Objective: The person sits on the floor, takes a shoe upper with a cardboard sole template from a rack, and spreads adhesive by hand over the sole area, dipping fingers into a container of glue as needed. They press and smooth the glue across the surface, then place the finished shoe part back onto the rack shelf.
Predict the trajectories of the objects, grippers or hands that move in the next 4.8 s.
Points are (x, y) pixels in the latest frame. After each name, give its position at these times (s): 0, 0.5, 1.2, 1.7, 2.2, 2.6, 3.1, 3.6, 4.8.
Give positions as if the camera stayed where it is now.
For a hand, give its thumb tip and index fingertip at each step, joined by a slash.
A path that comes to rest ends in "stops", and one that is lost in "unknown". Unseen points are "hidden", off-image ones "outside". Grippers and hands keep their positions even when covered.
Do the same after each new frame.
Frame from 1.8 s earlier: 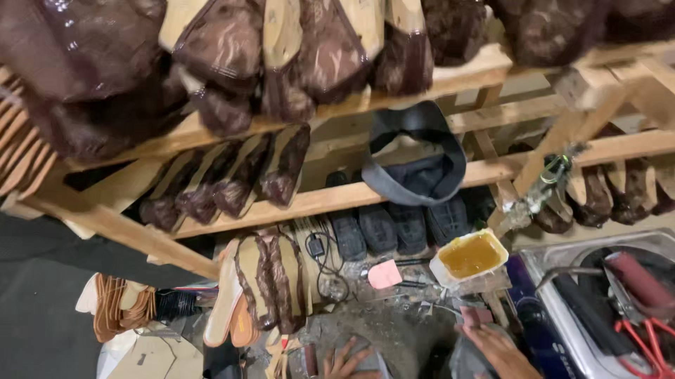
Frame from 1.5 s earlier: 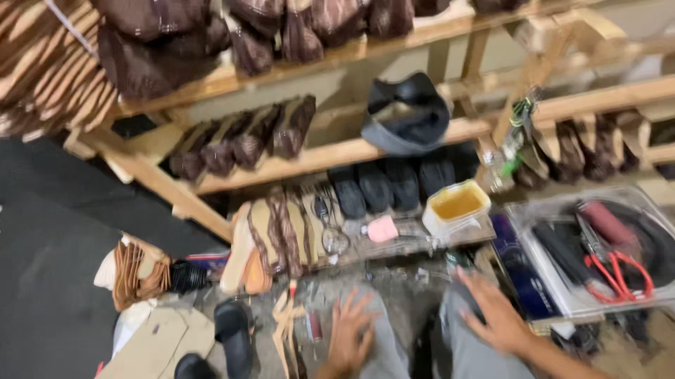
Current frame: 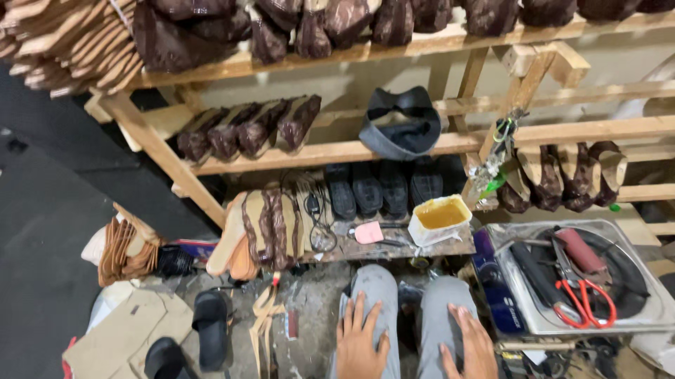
brown shoe upper with cardboard sole: (298, 121) (298, 121) (298, 121) (298, 121) (298, 121) (298, 121) (298, 121) (299, 121) (328, 197)
left hand: (383, 336)/(376, 302) (283, 213)/(269, 186) (434, 273)/(440, 253) (405, 302)/(407, 278) (273, 236)/(260, 220) (267, 250)/(229, 243) (284, 163)/(256, 151) (289, 141)/(279, 136) (311, 269)/(281, 243)
right hand: (444, 345)/(464, 310) (403, 321)/(413, 296) (454, 283)/(471, 252) (420, 285)/(435, 249) (427, 298)/(453, 268) (426, 299)/(450, 268) (418, 300)/(441, 269) (420, 304)/(441, 274) (424, 292)/(442, 262)

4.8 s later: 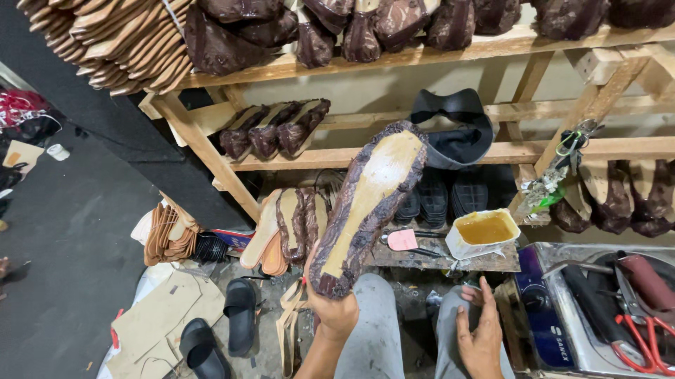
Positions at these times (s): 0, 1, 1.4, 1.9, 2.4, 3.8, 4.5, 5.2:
brown shoe upper with cardboard sole: (368, 205) (346, 120) (340, 120) stops
brown shoe upper with cardboard sole: (291, 224) (291, 224) (291, 224) (291, 224) (291, 224) (291, 224) (278, 214) (318, 239)
left hand: (346, 275)/(318, 248) (346, 140)/(326, 130) (342, 137)/(319, 131) (400, 170)/(379, 140) (421, 188)/(425, 166) (308, 278)/(298, 266) (290, 219)/(278, 218) (343, 268)/(328, 254)
right hand: (462, 308)/(484, 279) (466, 308)/(487, 279) (464, 309)/(484, 281) (462, 309)/(482, 279) (477, 306)/(522, 281) unknown

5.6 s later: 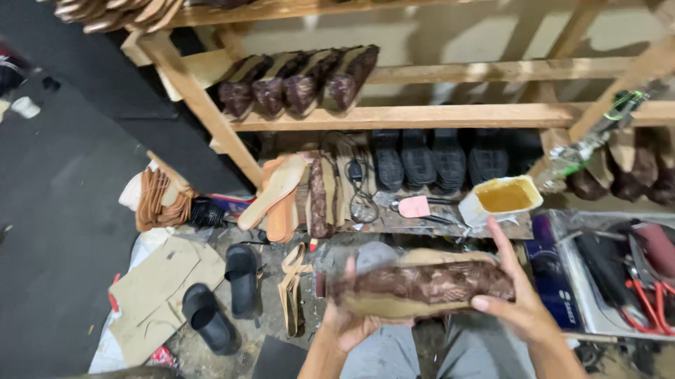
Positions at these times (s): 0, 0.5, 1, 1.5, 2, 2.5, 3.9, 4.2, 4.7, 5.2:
brown shoe upper with cardboard sole: (424, 287) (417, 321) (400, 311) (435, 295) (455, 302) (457, 305) (450, 297) (445, 300) (437, 288) (484, 295)
left hand: (354, 268)/(401, 275) (377, 309)/(411, 298) (359, 302)/(393, 291) (382, 275)/(428, 270) (395, 278)/(442, 272) (400, 282)/(422, 259) (404, 278)/(423, 256) (391, 296)/(391, 248) (389, 286)/(397, 248) (413, 292)/(421, 240)
right hand: (470, 301)/(487, 222) (528, 220)/(515, 194) (529, 214)/(513, 206) (532, 217)/(523, 200) (528, 342)/(466, 267) (491, 334)/(461, 273) (477, 344)/(456, 302) (523, 217)/(511, 189) (520, 216)/(505, 207) (511, 322)/(468, 259)

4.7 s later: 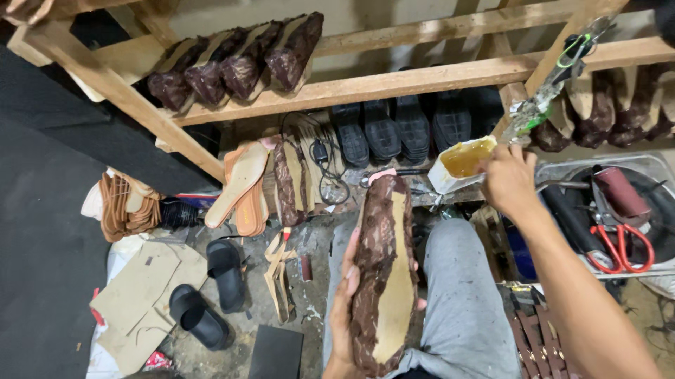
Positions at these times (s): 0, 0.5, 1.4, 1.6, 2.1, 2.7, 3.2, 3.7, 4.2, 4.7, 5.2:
brown shoe upper with cardboard sole: (383, 275) (409, 273) (409, 277) (407, 275) (409, 268) (406, 264) (394, 259) (404, 243) (418, 253) (423, 261) (426, 262)
left hand: (351, 271)/(360, 229) (369, 277)/(378, 219) (369, 282)/(378, 222) (368, 278)/(376, 217) (379, 270)/(377, 213) (377, 265)/(374, 212) (362, 257)/(371, 216) (374, 246)/(377, 201) (389, 268)/(385, 206) (392, 271)/(392, 210) (395, 262)/(400, 210)
right hand: (487, 176)/(472, 169) (466, 297)/(424, 235) (453, 332)/(426, 270) (447, 331)/(420, 273) (445, 330)/(418, 280) (447, 306)/(422, 278) (489, 184)/(471, 160) (487, 203)/(469, 191) (463, 313)/(437, 249) (470, 325)/(436, 267) (468, 346)/(431, 285)

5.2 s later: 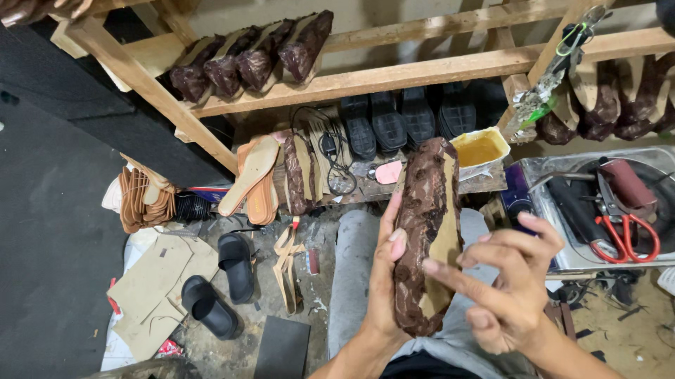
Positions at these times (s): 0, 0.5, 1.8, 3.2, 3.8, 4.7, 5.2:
brown shoe upper with cardboard sole: (427, 237) (426, 237) (423, 238) (426, 236) (389, 235) (433, 227) (438, 235)
left hand: (397, 236)/(403, 190) (396, 234)/(402, 192) (400, 240)/(400, 190) (439, 271)/(386, 202) (408, 263)/(360, 222) (458, 265)/(416, 220) (465, 275)/(423, 224)
right hand: (463, 305)/(430, 255) (458, 318)/(426, 271) (461, 290)/(430, 258) (538, 194)/(496, 177) (496, 175)/(478, 159) (505, 286)/(445, 235) (503, 288)/(455, 247)

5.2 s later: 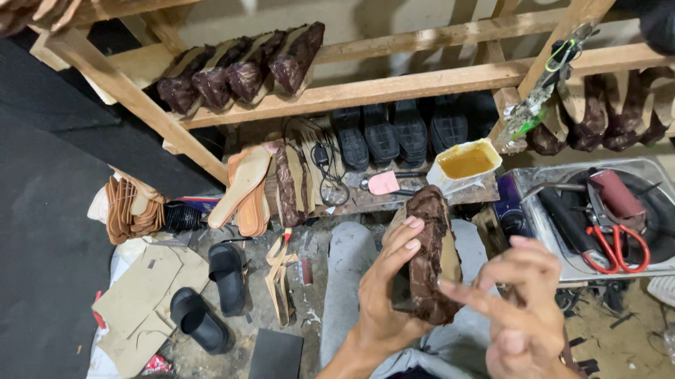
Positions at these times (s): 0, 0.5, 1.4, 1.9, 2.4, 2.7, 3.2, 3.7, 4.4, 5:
brown shoe upper with cardboard sole: (430, 255) (433, 260) (438, 270) (438, 273) (438, 275) (442, 277) (441, 280) (436, 279) (387, 281) (419, 281)
left hand: (459, 295)/(416, 245) (459, 302)/(420, 242) (459, 304)/(424, 239) (457, 307)/(424, 240) (459, 311)/(425, 241) (463, 315)/(427, 237) (466, 320)/(432, 240) (457, 319)/(427, 243) (327, 252)/(382, 213) (393, 277)/(412, 221)
right hand: (498, 314)/(448, 267) (499, 313)/(451, 265) (496, 295)/(452, 257) (485, 300)/(453, 263) (491, 303)/(452, 264) (485, 304)/(451, 264) (475, 308)/(450, 267) (483, 306)/(452, 271) (483, 178)/(473, 169) (436, 302)/(431, 230)

